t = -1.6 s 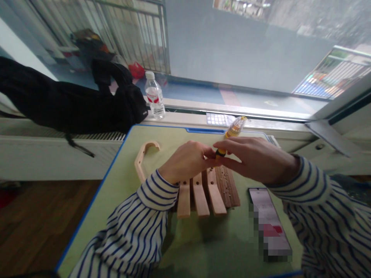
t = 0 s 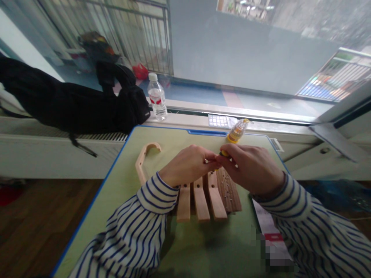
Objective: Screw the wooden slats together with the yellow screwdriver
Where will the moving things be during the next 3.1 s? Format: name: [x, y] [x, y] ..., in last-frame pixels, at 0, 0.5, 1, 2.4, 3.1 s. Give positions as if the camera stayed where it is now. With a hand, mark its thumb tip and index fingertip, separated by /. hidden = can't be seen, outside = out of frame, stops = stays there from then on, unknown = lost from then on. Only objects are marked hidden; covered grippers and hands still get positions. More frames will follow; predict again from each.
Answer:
left hand: [222, 164]/[220, 166] [223, 163]/[219, 164] [221, 162]/[216, 167] [204, 155]/[202, 148] [201, 164]/[203, 155]
right hand: [220, 159]/[226, 157] [220, 164]/[216, 148] [219, 162]/[215, 152] [220, 163]/[220, 157] [218, 161]/[217, 154]

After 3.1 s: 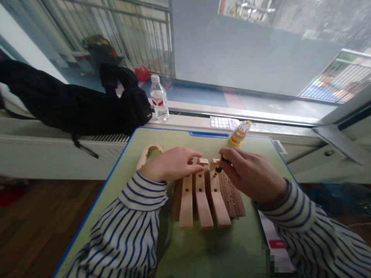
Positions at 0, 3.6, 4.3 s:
yellow and black screwdriver: [222, 162] [232, 219] [232, 219]
left hand: [205, 167]/[206, 157] [211, 162]/[213, 161] [209, 162]/[213, 161]
right hand: [223, 165]/[221, 157] [223, 230]/[219, 212] [224, 228]/[218, 212]

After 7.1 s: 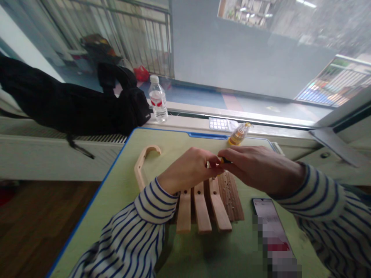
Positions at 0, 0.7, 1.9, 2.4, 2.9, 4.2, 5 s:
right hand: [228, 168]/[228, 167] [226, 165]/[228, 166] [224, 165]/[223, 166] [220, 167]/[223, 167] [221, 168]/[223, 164] [222, 169]/[225, 168] [228, 169]/[225, 168]

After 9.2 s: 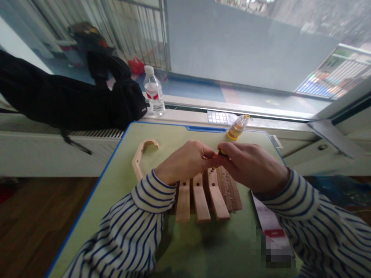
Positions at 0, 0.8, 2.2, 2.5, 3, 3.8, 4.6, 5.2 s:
yellow and black screwdriver: [220, 155] [222, 153] [218, 159] [218, 158] [219, 160] [217, 162] [218, 163] [213, 163]
left hand: [221, 160]/[216, 169] [223, 160]/[216, 166] [195, 153]/[195, 150] [193, 158]/[189, 162] [203, 160]/[204, 163] [204, 159]/[204, 161] [207, 160]/[206, 165] [206, 159]/[209, 162]
right hand: [219, 159]/[222, 158] [221, 161]/[217, 146] [219, 162]/[213, 152] [220, 162]/[214, 153] [218, 163]/[217, 159] [217, 161]/[220, 162] [221, 163]/[222, 163] [215, 160]/[219, 159]

